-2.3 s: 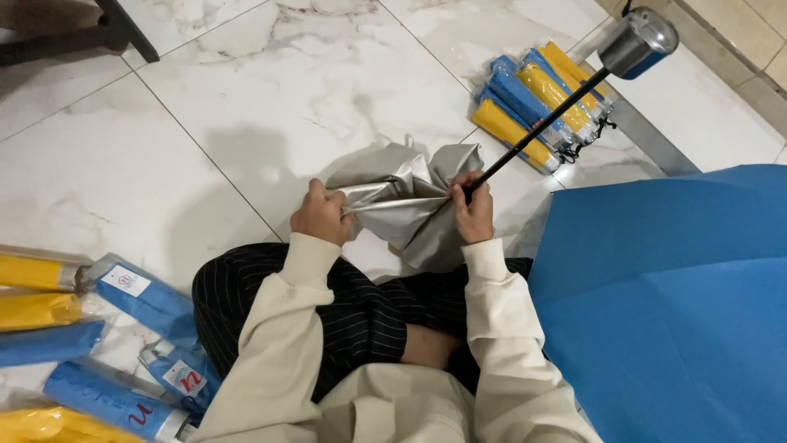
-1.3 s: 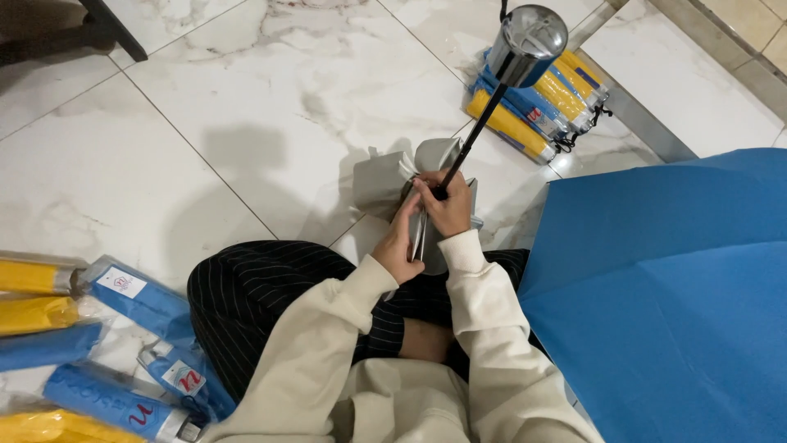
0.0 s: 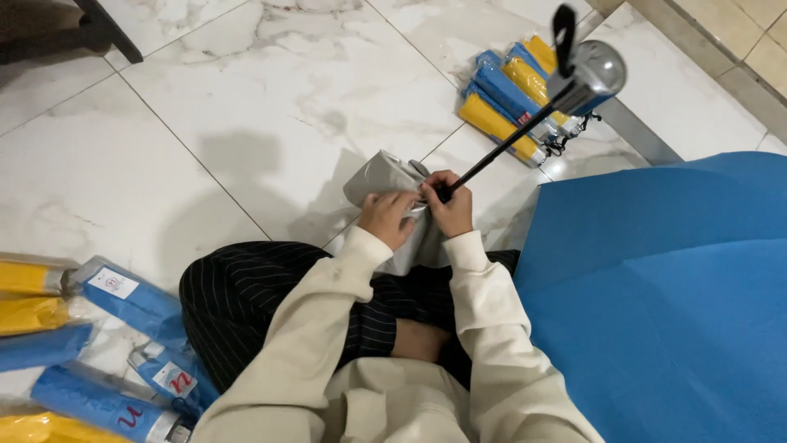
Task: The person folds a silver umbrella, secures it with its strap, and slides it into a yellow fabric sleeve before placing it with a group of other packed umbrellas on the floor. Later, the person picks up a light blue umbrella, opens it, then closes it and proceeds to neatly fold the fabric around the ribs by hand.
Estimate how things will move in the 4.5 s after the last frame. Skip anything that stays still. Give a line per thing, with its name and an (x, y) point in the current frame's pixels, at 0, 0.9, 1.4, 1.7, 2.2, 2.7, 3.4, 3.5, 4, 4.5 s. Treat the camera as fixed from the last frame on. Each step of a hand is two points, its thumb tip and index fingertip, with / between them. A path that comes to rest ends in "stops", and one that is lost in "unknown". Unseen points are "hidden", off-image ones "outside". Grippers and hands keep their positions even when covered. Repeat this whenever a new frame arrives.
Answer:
silver folding umbrella: (412, 203) (412, 200) (432, 219) (423, 204) (414, 196) (356, 198) (374, 216) (371, 219) (375, 220) (377, 225)
left hand: (411, 221)/(418, 197) (374, 210)/(373, 193) (417, 234)/(418, 204) (397, 248)/(409, 187) (373, 214)/(398, 176) (313, 216)/(317, 202) (325, 223)/(348, 191) (324, 222)/(334, 209) (335, 233)/(341, 228) (340, 228)/(353, 206)
right hand: (422, 185)/(428, 181) (432, 184)/(441, 166) (462, 189)/(466, 198) (481, 180)/(475, 191) (464, 170)/(458, 189) (408, 216)/(425, 177) (414, 241)/(411, 230) (409, 242)/(407, 229) (395, 256)/(393, 206) (401, 242)/(402, 229)

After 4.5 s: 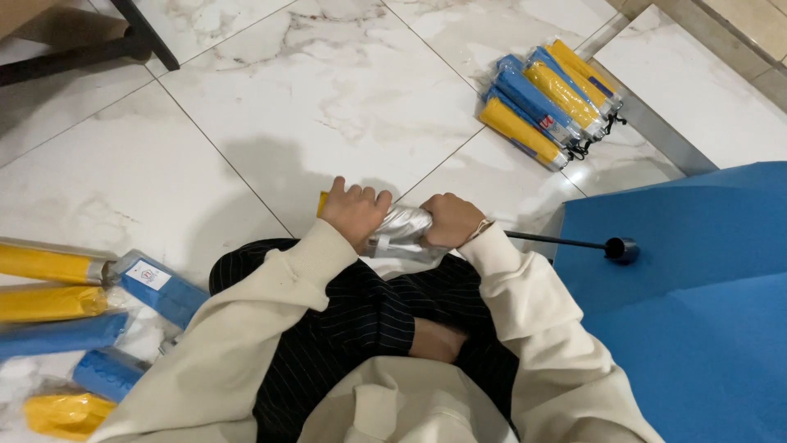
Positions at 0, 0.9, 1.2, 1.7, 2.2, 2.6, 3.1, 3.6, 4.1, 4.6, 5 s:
left hand: (363, 226)/(376, 204) (361, 248)/(358, 239) (366, 235)/(367, 219) (367, 247)/(364, 234) (366, 224)/(377, 192) (378, 280)/(392, 183) (380, 233)/(382, 222) (375, 218)/(383, 204) (383, 274)/(402, 200) (381, 229)/(383, 218) (370, 223)/(377, 213)
right hand: (422, 241)/(423, 229) (425, 248)/(421, 225) (432, 245)/(430, 227) (434, 238)/(434, 222) (435, 236)/(437, 225) (446, 243)/(431, 219) (444, 245)/(433, 220) (429, 235)/(422, 214) (421, 225)/(414, 217) (425, 243)/(416, 210) (410, 242)/(406, 221)

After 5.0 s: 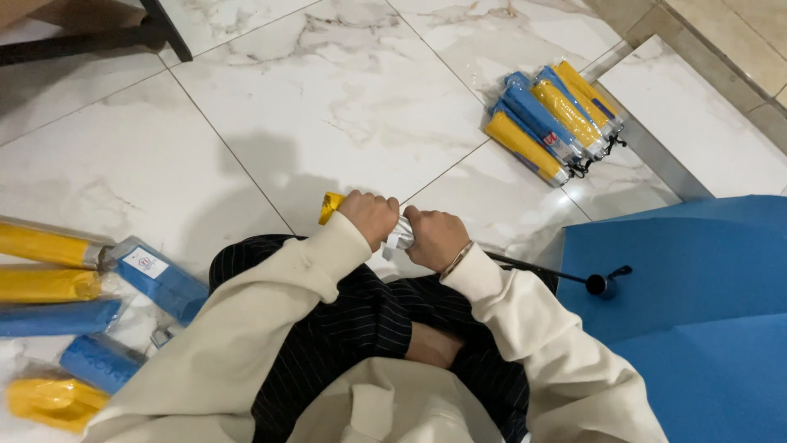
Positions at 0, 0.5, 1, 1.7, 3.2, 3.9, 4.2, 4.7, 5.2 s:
silver folding umbrella: (401, 230) (410, 239) (403, 236) (391, 212) (434, 296) (421, 318) (410, 310) (356, 220) (406, 227)
left hand: (376, 224)/(383, 214) (379, 241)/(384, 233) (369, 243)/(373, 228) (347, 223)/(353, 210) (388, 307)/(388, 285) (362, 330)/(371, 307) (363, 318)/(367, 297) (315, 235)/(315, 216) (368, 236)/(367, 226)
right hand: (414, 246)/(411, 224) (432, 260)/(425, 241) (432, 240)/(429, 228) (454, 232)/(461, 209) (411, 265)/(417, 264) (395, 308)/(400, 298) (406, 333)/(384, 320) (610, 207)/(590, 191) (511, 198)/(464, 176)

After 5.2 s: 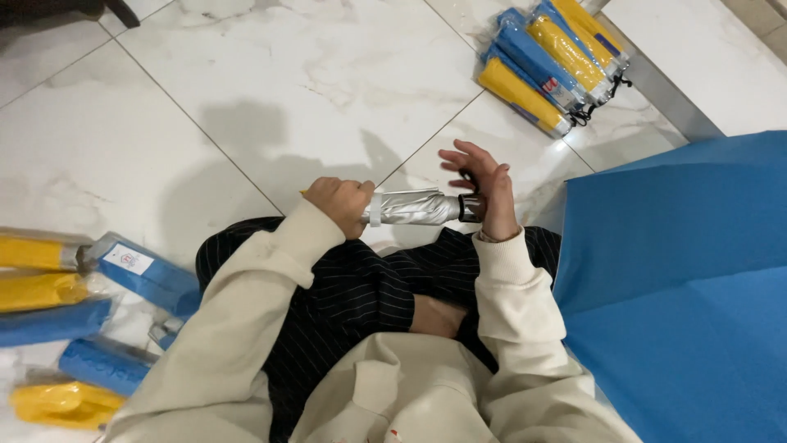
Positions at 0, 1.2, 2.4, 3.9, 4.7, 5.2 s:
yellow fabric sleeve with blue tag: (31, 252) (31, 252) (31, 252) outside (320, 150) (322, 172)
clear plastic wrapper: (31, 251) (31, 251) (31, 251) outside (306, 145) (287, 158)
left hand: (360, 215)/(358, 204) (359, 157)/(363, 162) (100, 237)/(67, 226) (71, 251)/(40, 242) (333, 130)/(324, 136) (303, 148)/(306, 149)
right hand: (515, 165)/(460, 142) (440, 182)/(438, 185) (163, 284)/(154, 270) (145, 248)/(148, 238) (385, 184)/(370, 149) (391, 192)/(384, 186)

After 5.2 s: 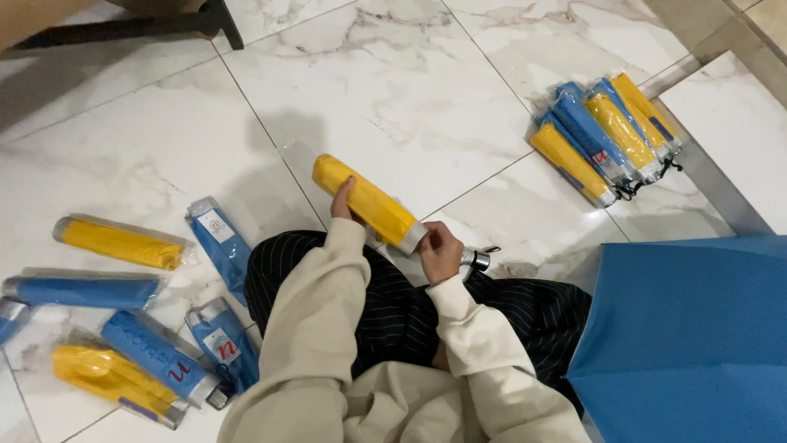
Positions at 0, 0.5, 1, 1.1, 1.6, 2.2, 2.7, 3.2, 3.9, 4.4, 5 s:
silver folding umbrella: (416, 258) (416, 258) (416, 258) (416, 258) (416, 258) (432, 250) (442, 265) (438, 256) (439, 254) (446, 249) (410, 246)
yellow fabric sleeve with blue tag: (368, 203) (462, 181) (380, 183) (380, 182) (368, 186) (363, 188) (375, 187) (387, 183) (413, 174) (401, 173) (374, 175)
clear plastic wrapper: (344, 187) (339, 192) (311, 186) stops
left hand: (354, 178)/(355, 179) (353, 178)/(324, 194) (386, 190)/(372, 190) (390, 195)/(372, 195) (388, 194)/(375, 189) (384, 195)/(365, 192) (394, 199)/(378, 192) (417, 218)/(393, 193) (412, 217)/(410, 211) (428, 225)/(424, 223) (399, 204)/(400, 210)
right hand: (427, 233)/(421, 226) (494, 211)/(492, 200) (394, 234)/(383, 232) (413, 225)/(393, 221) (409, 236)/(414, 218) (416, 246)/(422, 227) (428, 251)/(424, 213) (423, 236)/(428, 217) (427, 230)/(433, 219) (440, 220)/(446, 211) (411, 269)/(423, 238)

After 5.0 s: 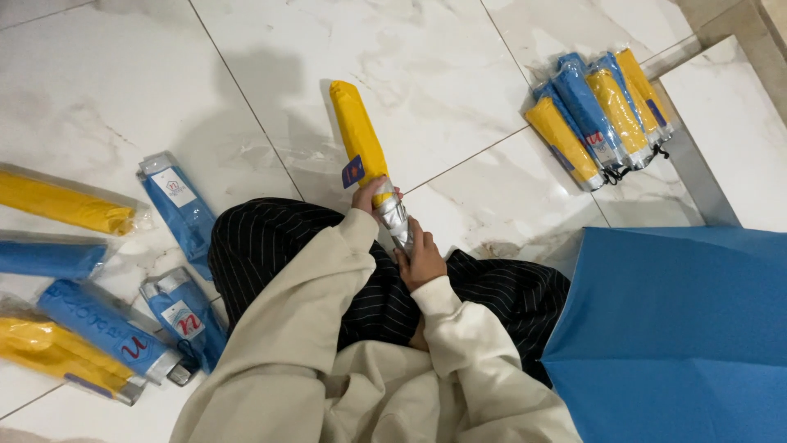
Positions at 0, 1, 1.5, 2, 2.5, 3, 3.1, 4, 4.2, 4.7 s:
silver folding umbrella: (396, 224) (400, 219) (418, 202) (443, 178) (435, 160) hidden hidden hidden hidden hidden
yellow fabric sleeve with blue tag: (362, 143) (376, 134) (414, 176) (438, 171) (434, 165) (433, 153) (432, 158) (433, 221) (434, 215) (421, 220)
clear plastic wrapper: (295, 156) (295, 156) (295, 156) (295, 156) (305, 143) (339, 107) (334, 102) (372, 147) (371, 142) (360, 159)
left hand: (387, 176)/(386, 182) (414, 186)/(405, 185) (435, 217)/(422, 211) (407, 209)/(408, 197) (335, 171)/(347, 137) (371, 161)/(381, 133) (369, 160)/(379, 132) (398, 188)/(409, 173) (406, 192)/(415, 180) (411, 213)/(421, 193)
right hand: (397, 250)/(411, 217) (399, 249)/(400, 245) (409, 254)/(446, 222) (443, 233)/(464, 220) (431, 195)/(446, 184) (425, 172)/(446, 148) (427, 176)/(445, 151) (446, 248)/(435, 206) (449, 242)/(446, 205) (425, 244)/(432, 215)

